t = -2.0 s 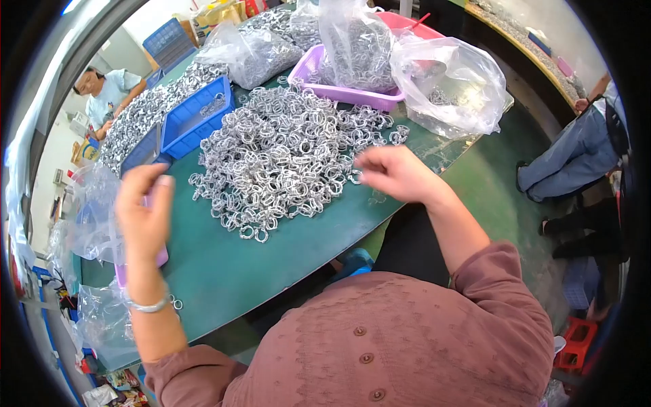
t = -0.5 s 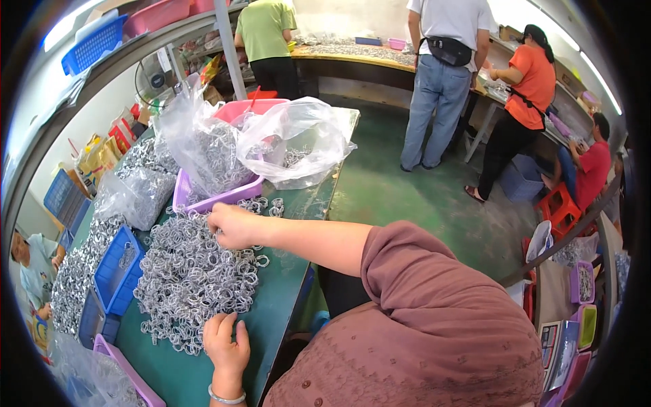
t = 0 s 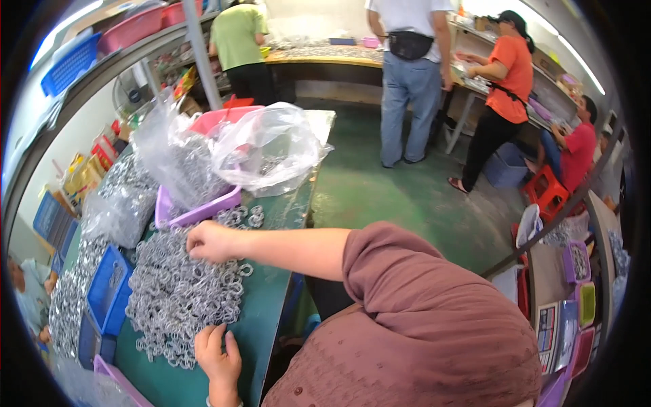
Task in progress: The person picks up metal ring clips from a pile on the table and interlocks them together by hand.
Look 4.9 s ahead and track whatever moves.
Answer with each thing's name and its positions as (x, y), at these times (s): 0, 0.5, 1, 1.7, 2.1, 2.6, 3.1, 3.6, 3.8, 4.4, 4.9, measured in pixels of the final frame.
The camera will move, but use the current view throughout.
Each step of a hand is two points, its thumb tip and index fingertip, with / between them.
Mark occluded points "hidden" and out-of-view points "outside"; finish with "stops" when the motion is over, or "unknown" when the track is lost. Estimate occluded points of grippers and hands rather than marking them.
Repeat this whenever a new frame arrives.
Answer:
left hand: (228, 335)/(223, 329) (212, 334)/(201, 325) (213, 335)/(205, 325) (216, 334)/(210, 326) (216, 335)/(210, 324) (218, 335)/(209, 323) (214, 335)/(209, 325) (216, 336)/(211, 327) stops
right hand: (193, 254)/(191, 250) (206, 325)/(201, 325) (217, 334)/(204, 328) (220, 330)/(217, 324) (222, 330)/(218, 324) (223, 331)/(218, 325) (225, 335)/(217, 325) (228, 333)/(214, 322) stops

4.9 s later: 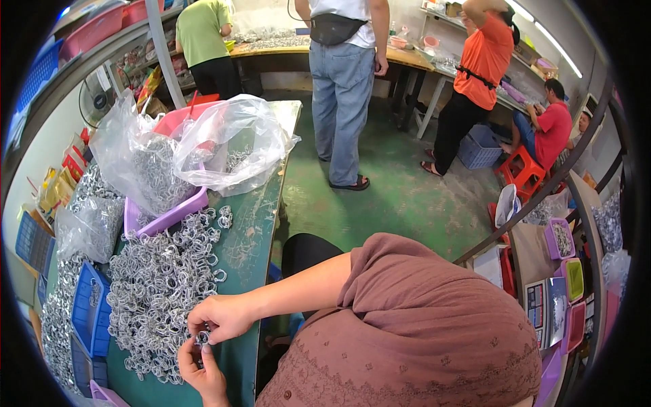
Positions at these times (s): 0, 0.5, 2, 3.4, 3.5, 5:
silver metal ring clip: (202, 338) (204, 339) (211, 340) (222, 332) (221, 332) (213, 330)
left hand: (203, 346)/(193, 339) (202, 348)/(196, 340) (204, 344)/(205, 338) (225, 341)/(215, 330) (224, 341)/(215, 330) (208, 340)/(207, 327)
right hand: (214, 343)/(197, 334) (216, 342)/(199, 335) (221, 342)/(210, 336) (230, 332)/(213, 325) (230, 332)/(213, 326) (219, 323)/(212, 321)

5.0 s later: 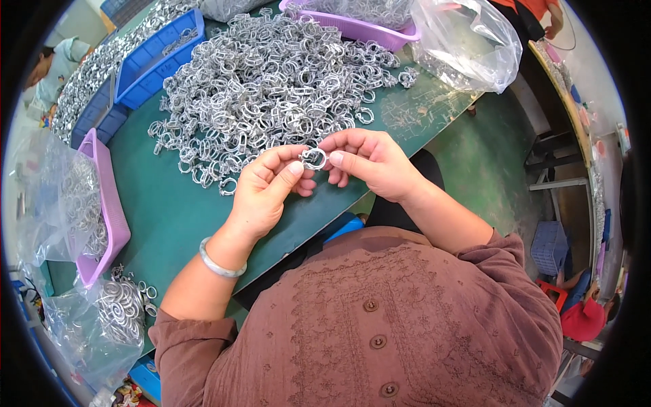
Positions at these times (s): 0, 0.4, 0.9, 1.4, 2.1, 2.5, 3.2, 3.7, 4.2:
silver metal ring clip: (314, 159) (315, 161) (316, 162) (318, 166) (296, 176) (286, 197) hidden hidden hidden
silver metal ring clip: hidden hidden hidden hidden hidden (325, 95) (298, 116) (302, 100) (288, 115)
left hand: (299, 163)/(306, 149) (303, 171)/(305, 148) (306, 175)/(303, 143) (308, 179)/(302, 141) (302, 186)/(312, 156) (297, 170)/(306, 165) (290, 167)/(291, 152) (287, 160)/(288, 147) (277, 151)/(283, 146)
right hand: (333, 158)/(321, 149) (332, 162)/(321, 155) (332, 167)/(322, 155) (333, 171)/(325, 150) (328, 114)/(327, 103) (333, 98)/(332, 92) (310, 118)/(301, 108) (307, 96)/(295, 90) (293, 114)/(283, 112)

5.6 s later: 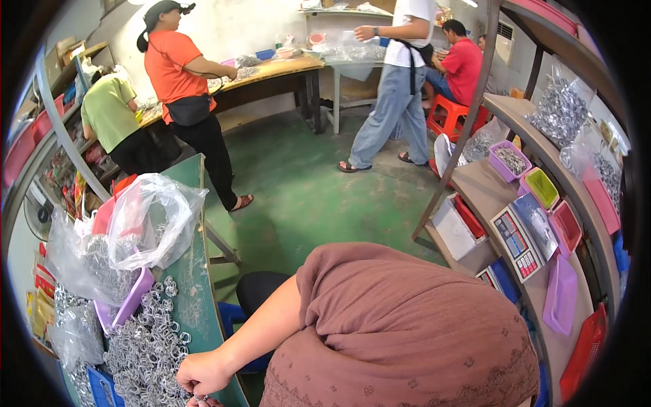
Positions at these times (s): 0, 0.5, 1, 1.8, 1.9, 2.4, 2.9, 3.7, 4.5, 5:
left hand: (200, 400)/(206, 400) (212, 405)/(202, 395) (199, 402)/(207, 397) (212, 406)/(206, 396) (212, 406)/(204, 395) (207, 397)/(214, 395) (195, 396)/(204, 391) stops

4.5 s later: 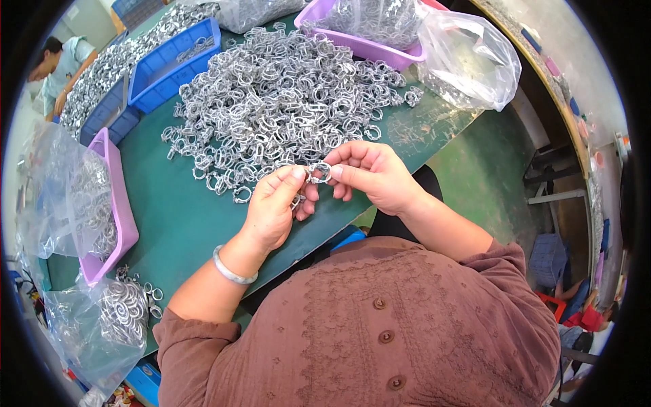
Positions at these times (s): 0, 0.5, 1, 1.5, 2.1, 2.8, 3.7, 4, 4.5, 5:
silver metal ring clip: (297, 201) (296, 200) (294, 198) (284, 183) hidden hidden hidden hidden hidden (280, 185)
silver metal ring clip: (319, 173) (319, 171) (313, 170) (305, 159) (311, 145) (313, 145) (304, 140) (299, 141) (297, 143) (295, 145)
left hand: (298, 167)/(316, 175) (297, 167)/(312, 174) (293, 164)/(305, 176) (283, 145)/(299, 157) (298, 150)/(307, 148) (299, 143)/(309, 145) (287, 147)/(296, 135) (284, 146)/(290, 136) (280, 148)/(287, 132) (277, 150)/(292, 139)
right hand: (334, 168)/(327, 164) (332, 166)/(323, 161) (327, 165)/(319, 164) (319, 162)/(312, 157) (323, 148)/(318, 143) (324, 148)/(322, 142) (318, 149)/(316, 143) (319, 148)/(317, 136) (318, 146)/(314, 129) (318, 148)/(312, 132)

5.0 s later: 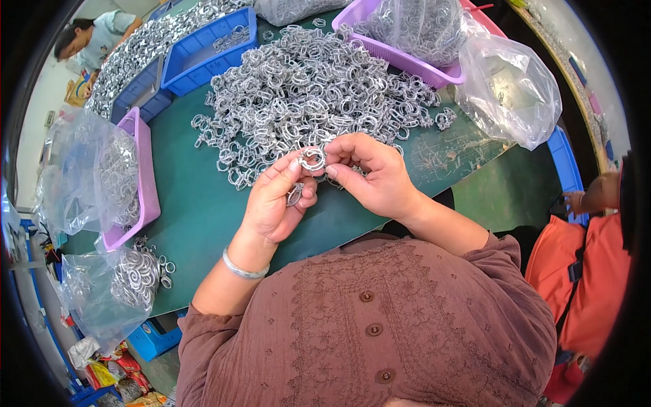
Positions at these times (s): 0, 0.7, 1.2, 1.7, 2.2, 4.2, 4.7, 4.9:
silver metal ring clip: (294, 194) (295, 198) (290, 205) (285, 212) hidden hidden hidden hidden
silver metal ring clip: (312, 160) (313, 167) (311, 183) (289, 194) hidden hidden (304, 197) (306, 197)
silver metal ring clip: hidden hidden hidden hidden (322, 152) (317, 165) stops
left hand: (295, 161)/(312, 151) (295, 166)/(309, 153) (301, 186)/(305, 169) (271, 183)/(290, 172) (302, 176)/(307, 170) (307, 172)/(315, 171) (299, 174)/(312, 167) (299, 170)/(314, 168)
right hand: (334, 167)/(330, 151) (335, 174)/(330, 167) (338, 176)/(333, 171) (333, 150)/(336, 130) (326, 163)/(330, 144) (334, 173)/(331, 165) (335, 177)/(331, 167) (335, 177)/(330, 170)

